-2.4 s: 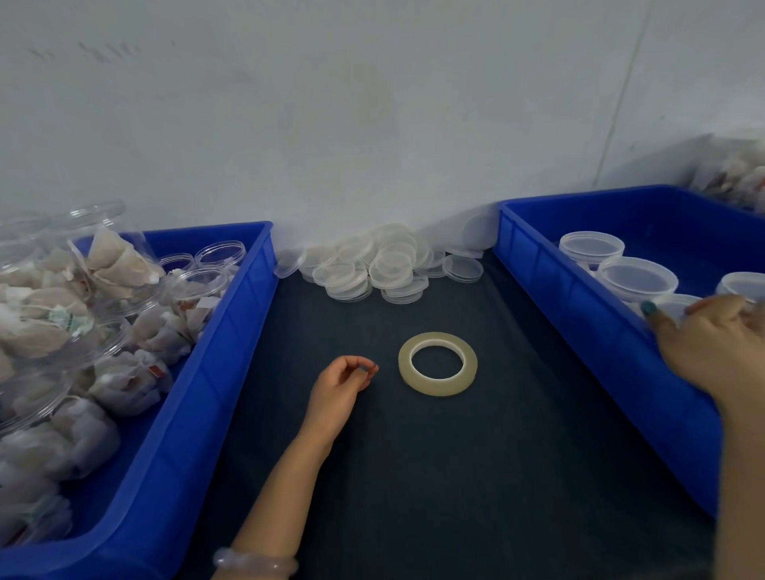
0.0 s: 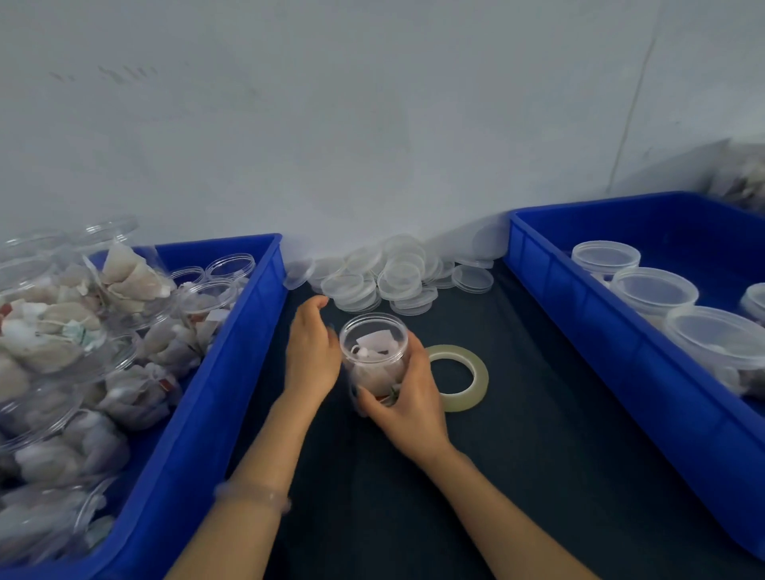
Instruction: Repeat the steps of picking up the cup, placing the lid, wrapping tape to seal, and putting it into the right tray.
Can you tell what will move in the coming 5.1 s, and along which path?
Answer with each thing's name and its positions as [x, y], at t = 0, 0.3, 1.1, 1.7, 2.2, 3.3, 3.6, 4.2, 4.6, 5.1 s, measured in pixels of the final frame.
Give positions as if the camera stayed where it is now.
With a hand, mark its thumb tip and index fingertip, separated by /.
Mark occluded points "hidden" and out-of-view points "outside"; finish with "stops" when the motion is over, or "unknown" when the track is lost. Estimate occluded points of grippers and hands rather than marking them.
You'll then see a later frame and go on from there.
roll of clear tape: [453, 377] [453, 377] [453, 377] [453, 377] [453, 377] [453, 377] [442, 377] [440, 336] [442, 340] [450, 345]
clear jar of tea bags: [375, 362] [378, 357] [374, 358] [376, 366] [380, 369] [368, 384] [372, 375] [363, 367] stops
translucent round plastic lid: hidden hidden [320, 340] [367, 326] [376, 331] [363, 342] [369, 335] stops
translucent round plastic lid: hidden [346, 283] [335, 307] stops
left hand: [331, 325]/[324, 289] [345, 339]/[350, 281] [339, 345]/[325, 320] [392, 337]/[388, 299] [406, 335]/[380, 305] [396, 357]/[392, 317] [398, 348]/[394, 319] [427, 344]/[421, 316] [421, 338]/[416, 335] [411, 369]/[407, 371]
right hand: [354, 388]/[399, 328] [352, 392]/[397, 329] [349, 395]/[396, 329] [349, 395]/[396, 327] [351, 397]/[384, 338] [436, 374]/[423, 359] [437, 410]/[432, 382] [442, 366]/[440, 358] [432, 372]/[435, 359] [438, 359]/[445, 368]

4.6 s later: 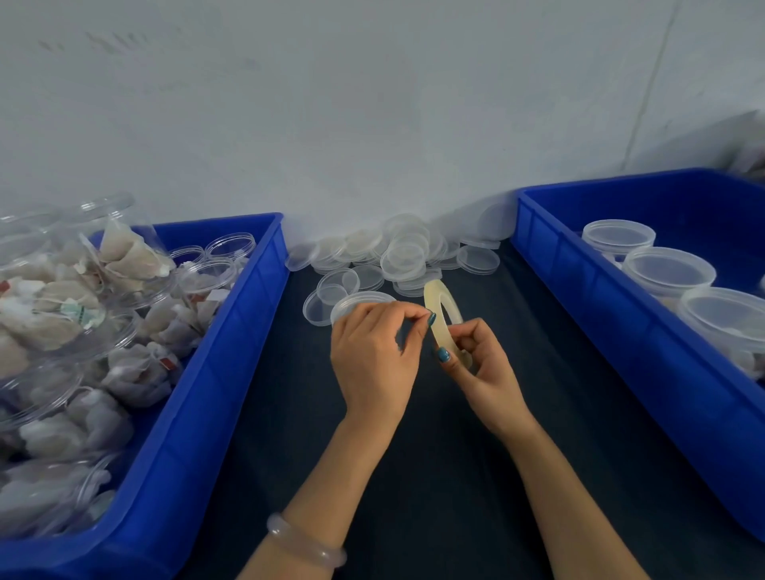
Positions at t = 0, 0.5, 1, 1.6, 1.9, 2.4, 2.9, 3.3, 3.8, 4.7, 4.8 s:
roll of clear tape: [445, 321] [452, 325] [470, 311] [450, 304] [440, 307] [439, 314] [442, 315] [423, 319] [439, 326] [457, 315] [453, 321]
clear jar of tea bags: [356, 341] [356, 341] [356, 341] [356, 341] [366, 350] [370, 349] [372, 376] [359, 384] [368, 373] [380, 372] [381, 374]
translucent round plastic lid: [363, 310] [363, 310] [363, 310] [363, 310] [369, 315] [371, 313] [376, 321] [368, 322] [385, 318] stops
left hand: [423, 318]/[418, 315] [412, 350]/[408, 352] [316, 354]/[319, 359] [320, 327]/[323, 328] [327, 322]/[323, 317] [406, 343]/[359, 295] [386, 343]/[374, 308] [352, 335]/[385, 336] [361, 322]/[381, 317] [406, 368]/[382, 320] [403, 366]/[386, 323]
right hand: [434, 353]/[437, 340] [441, 340]/[447, 350] [444, 329]/[466, 343] [422, 319]/[447, 331] [419, 322]/[442, 330] [438, 318]/[446, 333] [426, 320]/[449, 336] [423, 315]/[441, 341] [429, 321]/[439, 339] [442, 324]/[463, 341] [433, 324]/[463, 342]

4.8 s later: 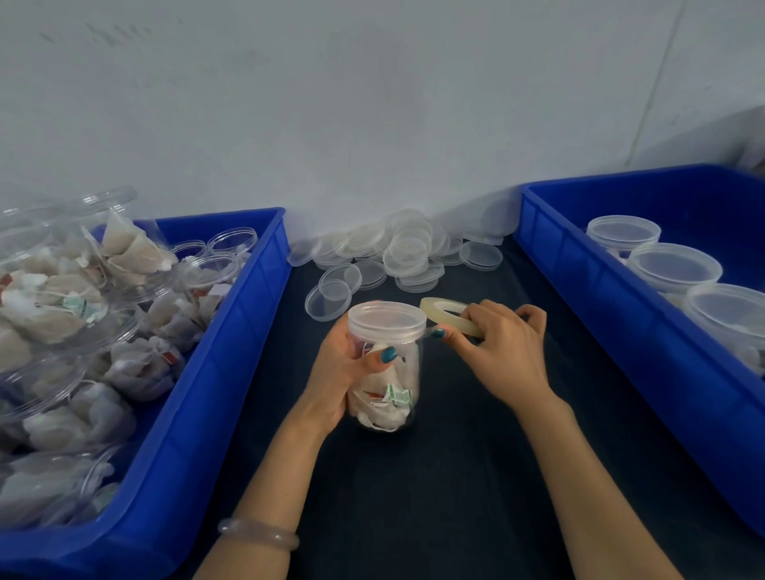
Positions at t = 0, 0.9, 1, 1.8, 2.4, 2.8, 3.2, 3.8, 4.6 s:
roll of clear tape: [457, 317] [450, 311] [459, 309] [458, 291] [467, 290] [460, 341] [456, 347] stops
clear jar of tea bags: [385, 368] [393, 362] [396, 361] [394, 358] [397, 362] [400, 360] [397, 355] [626, 204] [645, 238]
translucent round plastic lid: [386, 318] [399, 322] [405, 321] [403, 319] [408, 324] [400, 318] [396, 324] [674, 182] [654, 214]
left hand: [406, 362]/[388, 318] [447, 365]/[405, 294] [451, 357]/[410, 294] [426, 337]/[413, 291] [434, 343]/[422, 303] [426, 308]/[408, 283] [351, 317]/[389, 321] [395, 350]/[406, 346] [388, 360]/[401, 353]
right hand: [437, 320]/[466, 338] [419, 333]/[448, 332] [433, 332]/[452, 329] [450, 302]/[452, 324] [461, 299]/[464, 324] [448, 358]/[431, 339] [381, 387]/[419, 303] [626, 176]/[683, 204] [609, 249]/[694, 207]

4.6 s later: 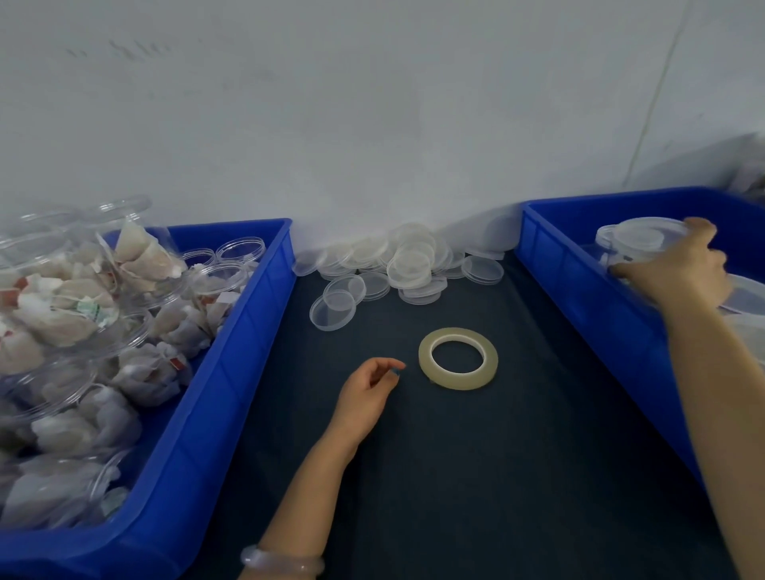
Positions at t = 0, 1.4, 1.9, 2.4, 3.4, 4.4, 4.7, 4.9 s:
clear jar of tea bags: [643, 257] [643, 281] stops
translucent round plastic lid: [651, 234] [647, 264] stops
clear labelled jar of tea bags: [14, 335] [14, 335] [3, 343] outside [382, 347] [389, 353] stops
translucent round plastic lid: [332, 311] [332, 311] [332, 311] [332, 311] [332, 308] [379, 318] [392, 322] [394, 323]

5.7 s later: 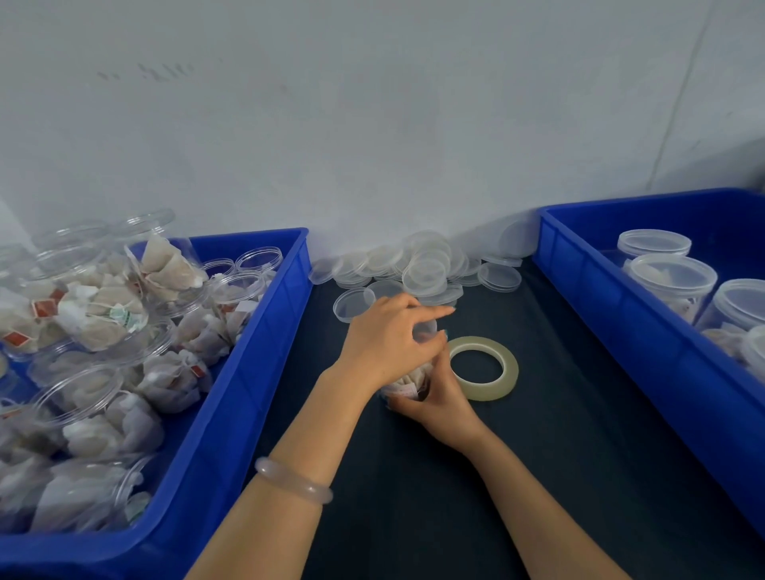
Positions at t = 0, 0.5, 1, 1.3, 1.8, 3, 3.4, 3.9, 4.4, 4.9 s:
roll of clear tape: [479, 367] [479, 367] [479, 367] [479, 367] [481, 364] [494, 329] [490, 335] [508, 335] [514, 323] [496, 309]
clear labelled jar of tea bags: [408, 367] [416, 364] [404, 386] [400, 372] [418, 361] [424, 343] stops
translucent round plastic lid: [410, 329] [412, 327] [377, 336] [381, 324] [411, 318] [421, 314] stops
left hand: [446, 327]/[453, 301] [444, 322]/[435, 296] [403, 322]/[416, 314] [402, 318]/[411, 306] [435, 316]/[434, 305] [470, 323]/[465, 321] [453, 362]/[451, 360] [387, 345]/[374, 348] [360, 346]/[351, 347] [393, 319]/[385, 308]
right hand: [389, 396]/[413, 343] [389, 399]/[408, 344] [412, 388]/[399, 368] [415, 372]/[419, 349] [486, 391]/[477, 375] [474, 360]/[466, 348] [485, 354]/[485, 364] [481, 357]/[498, 368] [468, 332]/[500, 357] [457, 324]/[484, 337]

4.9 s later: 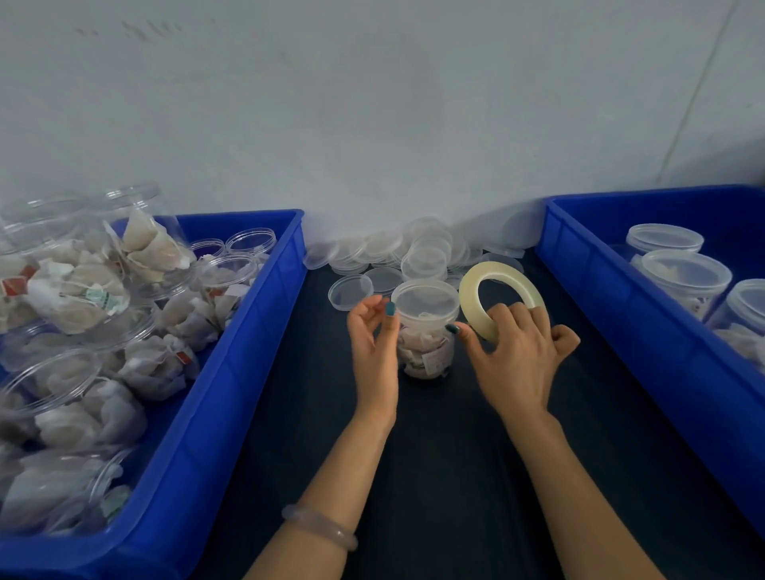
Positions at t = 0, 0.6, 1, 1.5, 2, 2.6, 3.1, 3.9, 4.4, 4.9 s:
roll of clear tape: [502, 303] [505, 304] [503, 318] [486, 322] [469, 327] [468, 343] [493, 323] [466, 303] [455, 313] [473, 307]
clear labelled jar of tea bags: [424, 331] [433, 324] [419, 354] [403, 377] [401, 373] [405, 361] [402, 369] [399, 371] [398, 379] [401, 380]
translucent round plastic lid: [424, 300] [433, 293] [422, 312] [406, 318] [407, 324] [402, 327] [400, 335] [395, 339] [406, 334] [412, 334]
left hand: [393, 310]/[385, 298] [469, 323]/[424, 279] [449, 346]/[417, 298] [413, 344]/[408, 300] [394, 338]/[409, 325] [439, 363]/[391, 301] [410, 379]/[395, 312] [394, 384]/[398, 316] [458, 369]/[409, 321] [444, 347]/[417, 316]
right hand: [461, 318]/[488, 332] [483, 316]/[483, 325] [480, 322]/[509, 344] [470, 312]/[499, 338] [436, 335]/[471, 346] [451, 359]/[460, 364] [454, 341]/[495, 349] [455, 327]/[460, 327] [448, 331]/[448, 331] [466, 334]/[461, 337]

